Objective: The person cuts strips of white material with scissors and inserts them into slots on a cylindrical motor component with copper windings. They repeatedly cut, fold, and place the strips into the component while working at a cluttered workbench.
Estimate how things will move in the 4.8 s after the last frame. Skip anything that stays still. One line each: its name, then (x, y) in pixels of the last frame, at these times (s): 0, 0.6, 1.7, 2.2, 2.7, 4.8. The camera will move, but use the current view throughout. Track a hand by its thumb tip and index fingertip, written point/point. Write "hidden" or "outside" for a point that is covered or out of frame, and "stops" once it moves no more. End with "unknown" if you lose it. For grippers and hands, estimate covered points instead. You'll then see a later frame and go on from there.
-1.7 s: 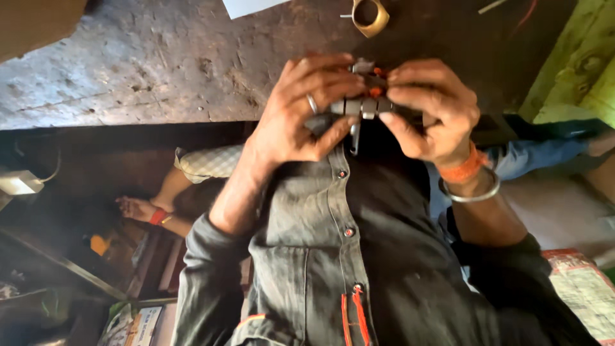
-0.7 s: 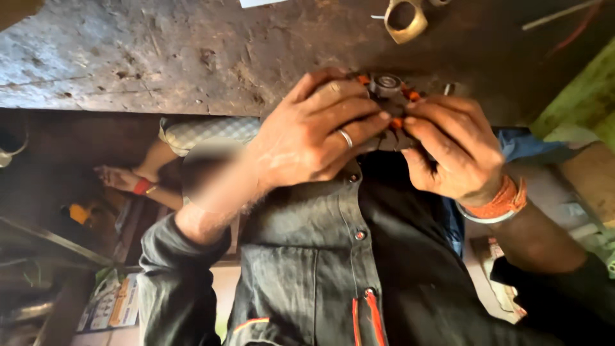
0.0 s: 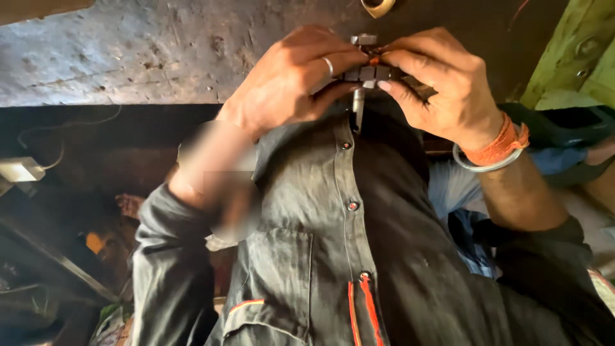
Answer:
round motor stator with copper windings and shaft: (367, 71) (368, 37) (379, 21) (381, 17) (386, 15) (358, 51)
left hand: (348, 87)/(359, 55) (362, 58)/(362, 20) (371, 25)/(372, 5) (374, 21)/(373, 1) (375, 20)/outside (361, 67)/(360, 33)
right hand: (386, 78)/(394, 54) (384, 66)/(389, 55) (387, 48)/(384, 37) (395, 42)/(387, 33) (399, 43)/(391, 31) unknown

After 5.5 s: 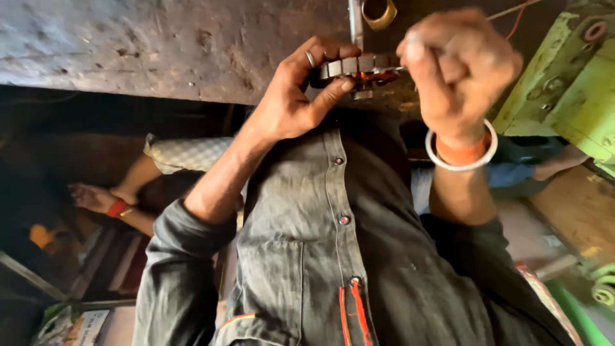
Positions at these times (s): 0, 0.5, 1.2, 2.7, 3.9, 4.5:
small white insulation piece: (396, 68) (388, 95) (389, 90) (378, 85) (350, 123) (351, 126)
left hand: (351, 80)/(355, 48) (357, 82)/(358, 44) (354, 79)/(354, 43) (370, 107)/(370, 78) (338, 134)/(348, 121) (343, 129)/(343, 126)
right hand: (427, 29)/(436, 44) (384, 89)/(389, 76) (389, 87)/(385, 72) (386, 92)/(385, 84) (356, 123)/(363, 106) (357, 131)/(362, 107)

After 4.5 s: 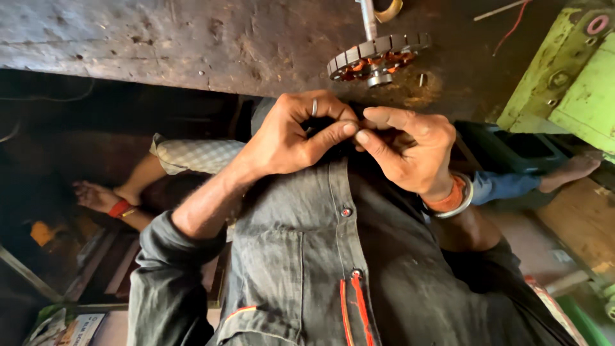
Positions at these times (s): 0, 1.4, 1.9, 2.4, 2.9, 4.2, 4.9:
round motor stator with copper windings and shaft: (378, 56) (378, 56) (378, 56) (378, 56) (378, 56) (359, 65) (354, 70)
small white insulation piece: (359, 125) (365, 119) (383, 120) (373, 113) (403, 79) (380, 80) (378, 81)
left hand: (352, 127)/(352, 125) (355, 132)/(356, 123) (372, 128)/(378, 116) (365, 115)/(367, 100) (355, 91)/(344, 56) (370, 90)/(371, 58) (370, 85)/(369, 57)
right hand: (364, 131)/(370, 108) (363, 128)/(374, 110) (382, 123)/(387, 106) (379, 116)/(382, 108) (403, 83)/(410, 77) (396, 86)/(386, 79) (394, 91)/(383, 81)

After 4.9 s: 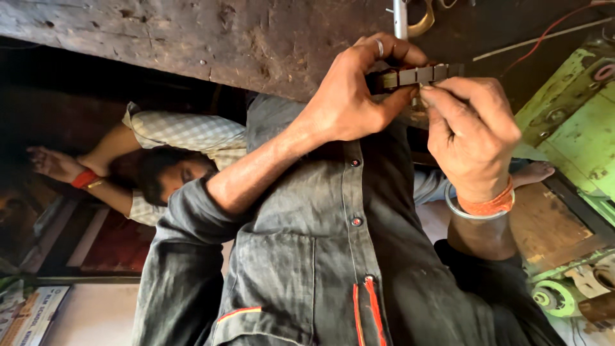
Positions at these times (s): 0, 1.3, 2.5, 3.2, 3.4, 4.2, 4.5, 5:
round motor stator with copper windings and shaft: (411, 77) (419, 74) (416, 96) (418, 106) (420, 104) (417, 105) (414, 110) (413, 102)
small white insulation piece: (423, 87) (434, 82) hidden hidden hidden hidden hidden hidden
left hand: (409, 89)/(415, 57) (411, 94)/(428, 52) (414, 117)/(432, 80) (401, 134)/(424, 103) (397, 133)/(421, 109) (403, 130)/(419, 109) (403, 131)/(421, 101) (409, 119)/(426, 87)
right hand: (435, 100)/(431, 90) (433, 93)/(439, 85) (426, 103)/(452, 82) (415, 129)/(441, 116) (416, 135)/(442, 121) (413, 135)/(442, 125) (421, 126)/(445, 115) (434, 113)/(450, 92)

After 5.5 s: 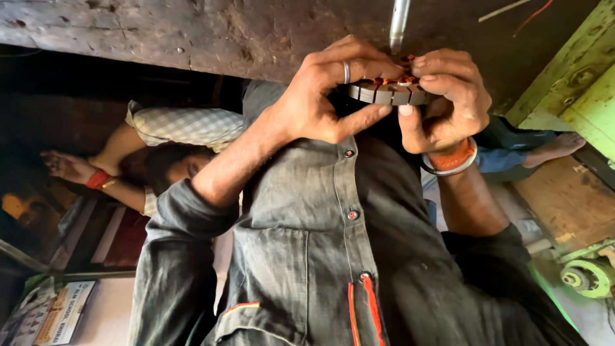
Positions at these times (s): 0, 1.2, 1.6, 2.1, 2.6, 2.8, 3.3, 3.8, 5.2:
round motor stator with copper windings and shaft: (392, 91) (375, 51) (344, 51) (422, 38) stops
large brass-handled scissors: outside outside outside outside outside (536, 95) (327, 65) (310, 27) (310, 22)
left hand: (383, 114)/(396, 74) (367, 93)/(363, 32) (319, 73)/(308, 6) outside outside outside outside outside outside
right hand: (405, 100)/(427, 78) (414, 66)/(427, 42) (404, 55)/(405, 29) outside (437, 24)/(467, 15) (456, 139)/(442, 134) (300, 115)/(310, 128) (283, 73)/(294, 87) (283, 70)/(301, 87)

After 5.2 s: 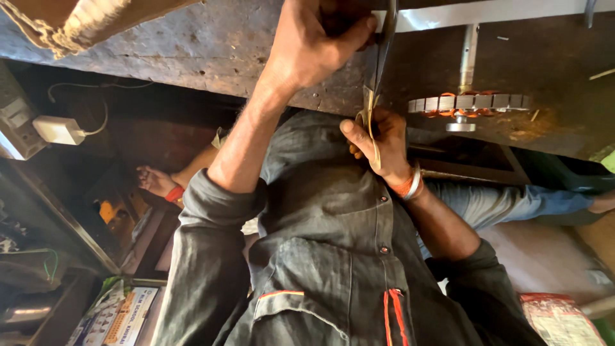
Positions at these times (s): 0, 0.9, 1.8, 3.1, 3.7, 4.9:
large brass-handled scissors: (373, 91) (379, 114) (450, 186) (452, 118) (469, 125) (469, 125)
long white insulation strip: (485, 12) (403, 43) stops
small white insulation piece: hidden (365, 22) (474, 150) (427, 151) (426, 153) (429, 189)
left hand: (368, 21)/(365, 18) (353, 37)/(352, 16) (464, 160)/(470, 146) (417, 161)/(414, 139) (419, 168)/(421, 144) (419, 211)/(430, 197)
right hand: (344, 123)/(355, 137) (351, 154)/(362, 163) (398, 220)/(412, 209) (421, 155)/(440, 160) (445, 153)/(447, 141) (429, 189)/(440, 183)

